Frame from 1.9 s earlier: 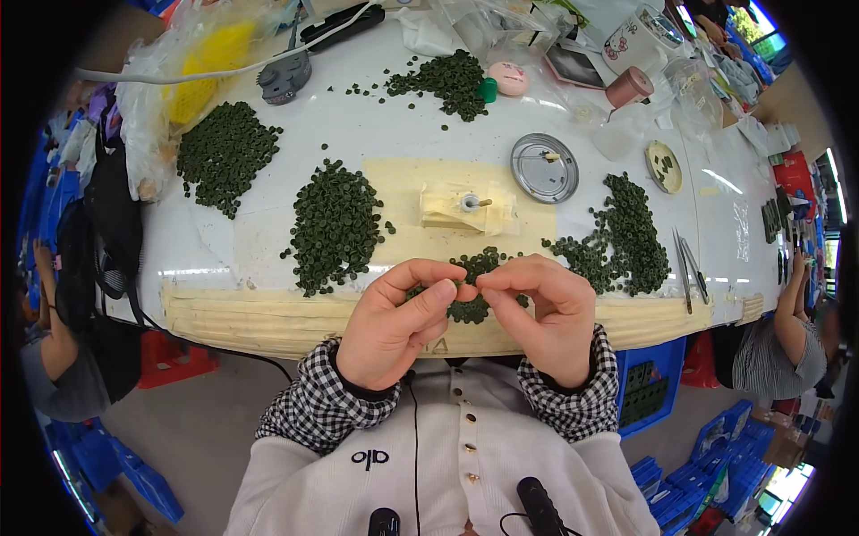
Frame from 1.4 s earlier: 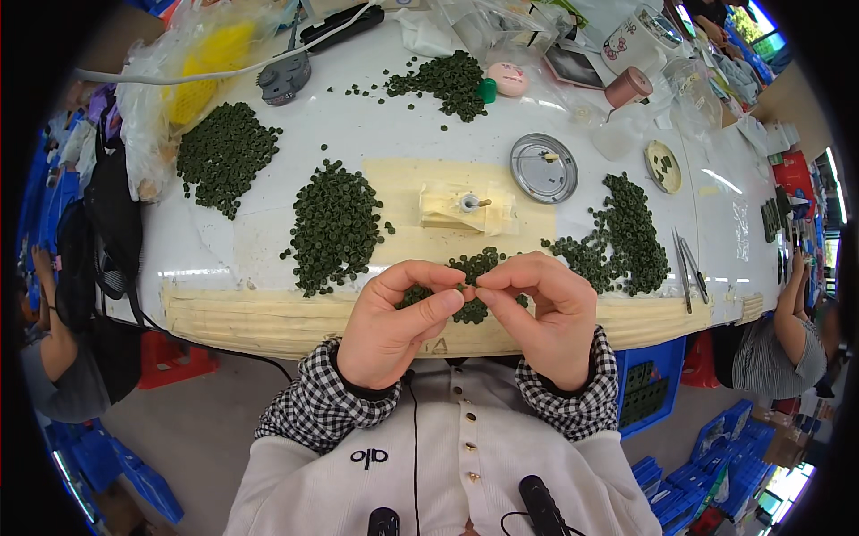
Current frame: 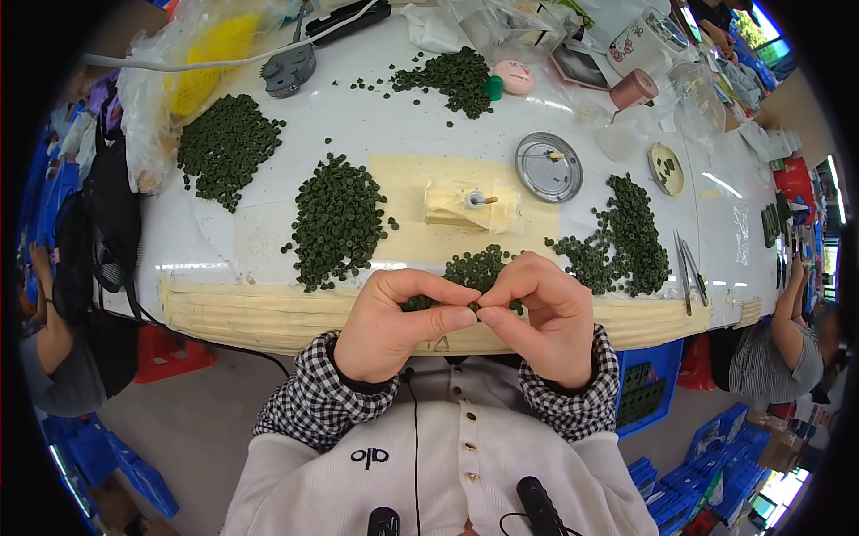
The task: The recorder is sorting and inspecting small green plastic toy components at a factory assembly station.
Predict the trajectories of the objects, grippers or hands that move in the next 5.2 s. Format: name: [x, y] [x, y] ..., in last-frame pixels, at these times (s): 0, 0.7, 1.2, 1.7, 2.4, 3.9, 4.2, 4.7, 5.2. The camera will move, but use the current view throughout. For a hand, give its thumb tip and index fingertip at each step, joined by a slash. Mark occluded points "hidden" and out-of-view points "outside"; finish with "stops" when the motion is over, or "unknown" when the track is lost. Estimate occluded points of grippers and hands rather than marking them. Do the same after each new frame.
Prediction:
small green plastic disc: [474, 307] [475, 304] [473, 301] [474, 299] [400, 251] hidden hidden hidden hidden
left hand: [464, 317]/[470, 298] [459, 306]/[467, 306] [457, 305]/[466, 304] [458, 303]/[465, 301] [380, 251]/[397, 255] [428, 276]/[449, 257] [432, 280]/[454, 257] [443, 295]/[450, 271] [451, 296]/[458, 272]
right hand: [486, 314]/[488, 302] [481, 312]/[490, 299] [479, 315]/[488, 303] [485, 307]/[487, 295] [507, 278]/[509, 264] [500, 293]/[495, 277] [496, 294]/[491, 276] [500, 293]/[492, 273] [493, 300]/[489, 282]

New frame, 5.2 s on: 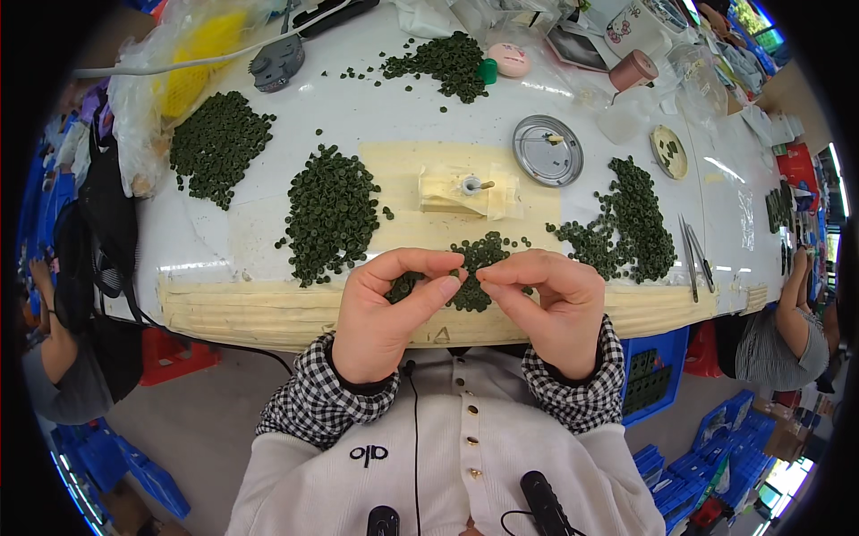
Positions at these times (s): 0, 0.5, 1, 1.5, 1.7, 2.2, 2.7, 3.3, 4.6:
small green plastic disc: [455, 273] [462, 280] [464, 282] [467, 284] [468, 285] [459, 270] [456, 276] [474, 301] [473, 292]
handful of green plastic parts: [404, 285] [410, 292] [416, 293] [421, 295] [417, 291] [410, 286] [400, 289] [410, 301] [409, 301]
left hand: [450, 287]/[456, 261] [453, 287]/[468, 270] [455, 298]/[472, 286] [454, 300]/[469, 287] [454, 297]/[466, 280] [449, 282]/[457, 260] [452, 295]/[457, 274] [461, 304]/[472, 301] [460, 299]/[469, 291]
right hand: [494, 290]/[489, 271] [480, 282]/[483, 270] [475, 302]/[479, 289] [475, 302]/[478, 288] [486, 286]/[488, 271] [474, 293]/[471, 263] [474, 307]/[468, 276] [483, 305]/[487, 288] [485, 300]/[486, 285]

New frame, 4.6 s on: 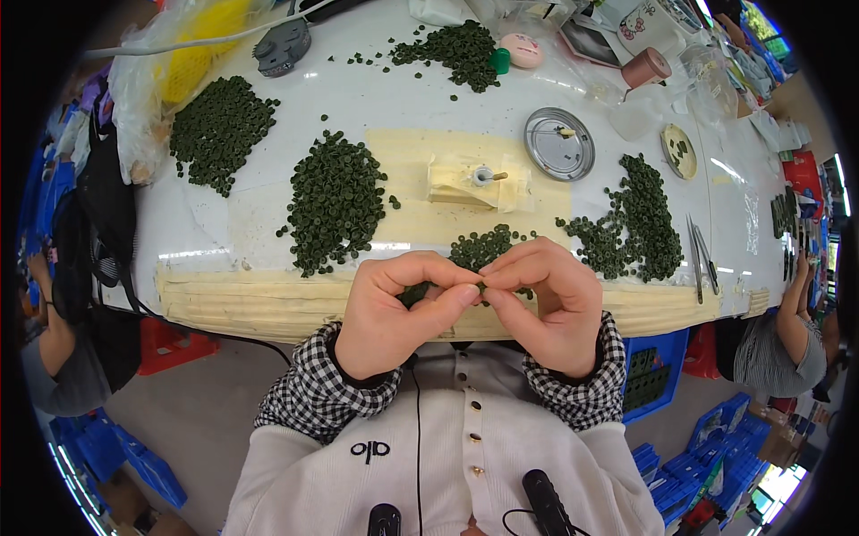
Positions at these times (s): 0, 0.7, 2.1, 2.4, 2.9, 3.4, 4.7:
handful of green plastic parts: [415, 293] [411, 292] [344, 265] [389, 279] hidden hidden [410, 284]
left hand: [467, 293]/[477, 284] [462, 290]/[471, 281] [337, 226]/[366, 196] [383, 234]/[419, 222] [426, 252]/[450, 235] [427, 251]/[454, 236] [457, 284]/[469, 265]
right hand: [493, 294]/[495, 279] [489, 291]/[491, 273] [498, 263]/[506, 253] [508, 268]/[505, 255] [508, 269]/[501, 252] [505, 277]/[500, 260] [490, 277]/[495, 266]

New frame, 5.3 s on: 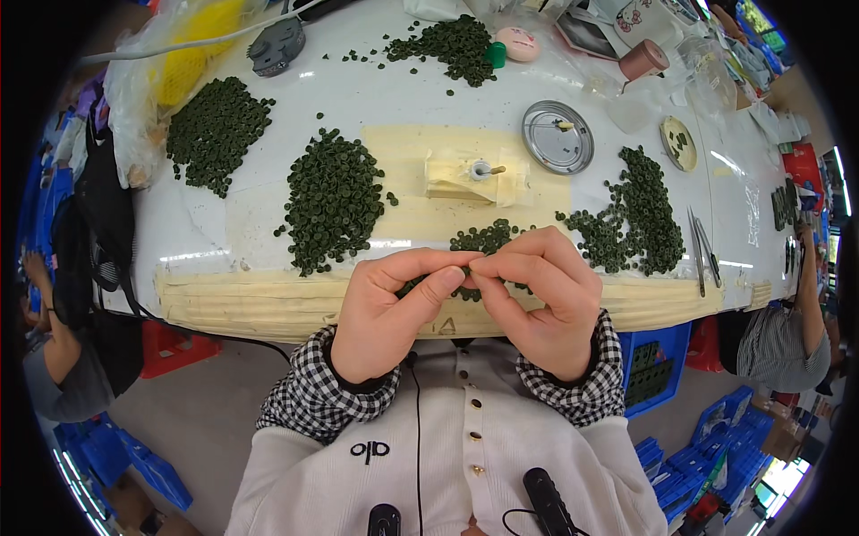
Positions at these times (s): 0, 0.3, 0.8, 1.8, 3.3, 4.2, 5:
left hand: [453, 276]/[473, 263] [453, 271]/[478, 264] [457, 275]/[470, 278] [458, 284]/[467, 275] [385, 235]/[417, 235] [416, 241]/[456, 225] [444, 266]/[463, 254]
right hand: [485, 276]/[488, 260] [484, 287]/[487, 273] [488, 289]/[496, 273] [487, 285]/[488, 271] [500, 266]/[498, 254] [505, 268]/[508, 257] [491, 273]/[494, 261]

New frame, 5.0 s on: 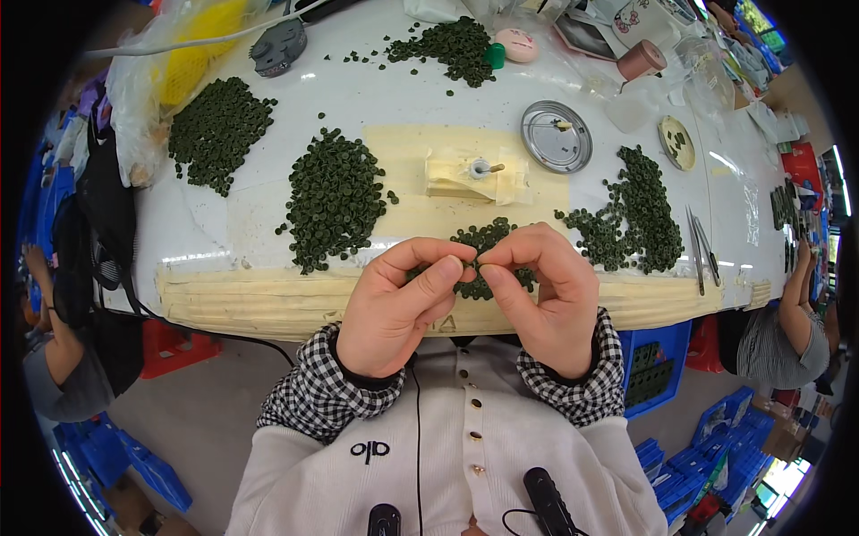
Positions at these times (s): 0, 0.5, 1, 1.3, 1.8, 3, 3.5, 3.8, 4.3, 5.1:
small green plastic disc: [466, 264] [466, 266] [475, 282] [478, 281] [476, 278] hidden hidden hidden hidden hidden
handful of green plastic parts: [415, 273] [414, 274] [420, 278] [423, 280] [413, 285] [343, 259] [394, 273] [410, 277] [413, 274] [418, 269]
left hand: [445, 263]/[463, 251] [445, 261]/[458, 260] [452, 265]/[468, 278] [459, 273]/[471, 280] [460, 282]/[473, 281] [339, 218]/[357, 219] [382, 226]/[413, 230] [409, 233]/[455, 236] [426, 247]/[456, 244] [443, 267]/[460, 247]
right hand: [491, 270]/[494, 258] [483, 272]/[486, 257] [484, 291]/[488, 273] [483, 288]/[493, 271] [485, 288]/[492, 271] [501, 257]/[508, 247] [495, 242]/[497, 232] [506, 253]/[508, 238] [505, 261]/[505, 242] [491, 277]/[494, 262]

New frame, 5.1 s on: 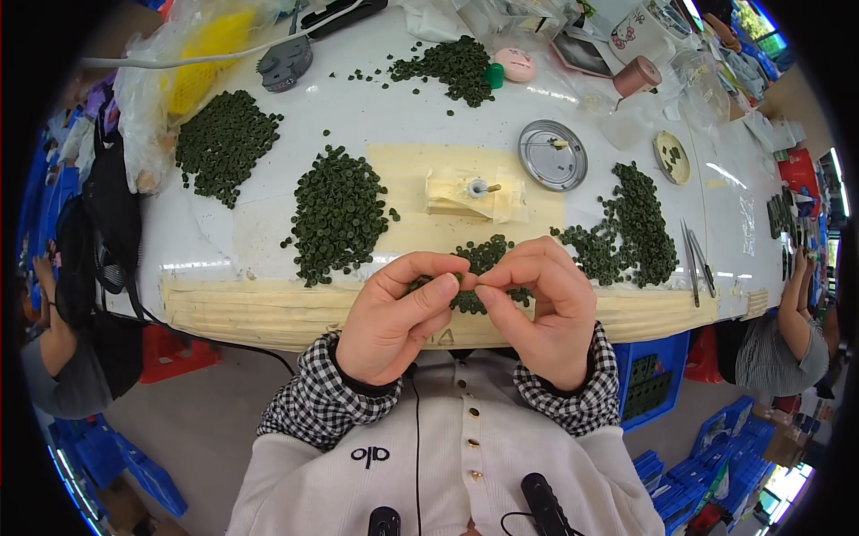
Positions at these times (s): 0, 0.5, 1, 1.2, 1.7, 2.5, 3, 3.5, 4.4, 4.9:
small green plastic disc: hidden [464, 280] [464, 283] [463, 283] [473, 301] [477, 325] [472, 300] [468, 299] hidden hidden
handful of green plastic parts: [417, 284] [410, 290] [403, 293] [400, 294] [411, 297] [419, 305] [409, 301] [407, 303] [287, 284] hidden
left hand: [442, 282]/[458, 263] [449, 291]/[455, 267] [458, 299]/[454, 278] [457, 298]/[453, 280] [462, 314]/[460, 296] [465, 323]/[471, 316] [461, 305]/[465, 303] [456, 302]/[457, 299] [275, 236]/[297, 227] [362, 321]/[351, 318]
right hand: [487, 292]/[490, 278] [486, 287]/[487, 275] [483, 289]/[483, 274] [482, 289]/[481, 273] [487, 304]/[486, 291] [485, 327]/[492, 310] [487, 310]/[490, 294] [480, 307]/[480, 292] [386, 318]/[383, 305] [431, 316]/[419, 292]

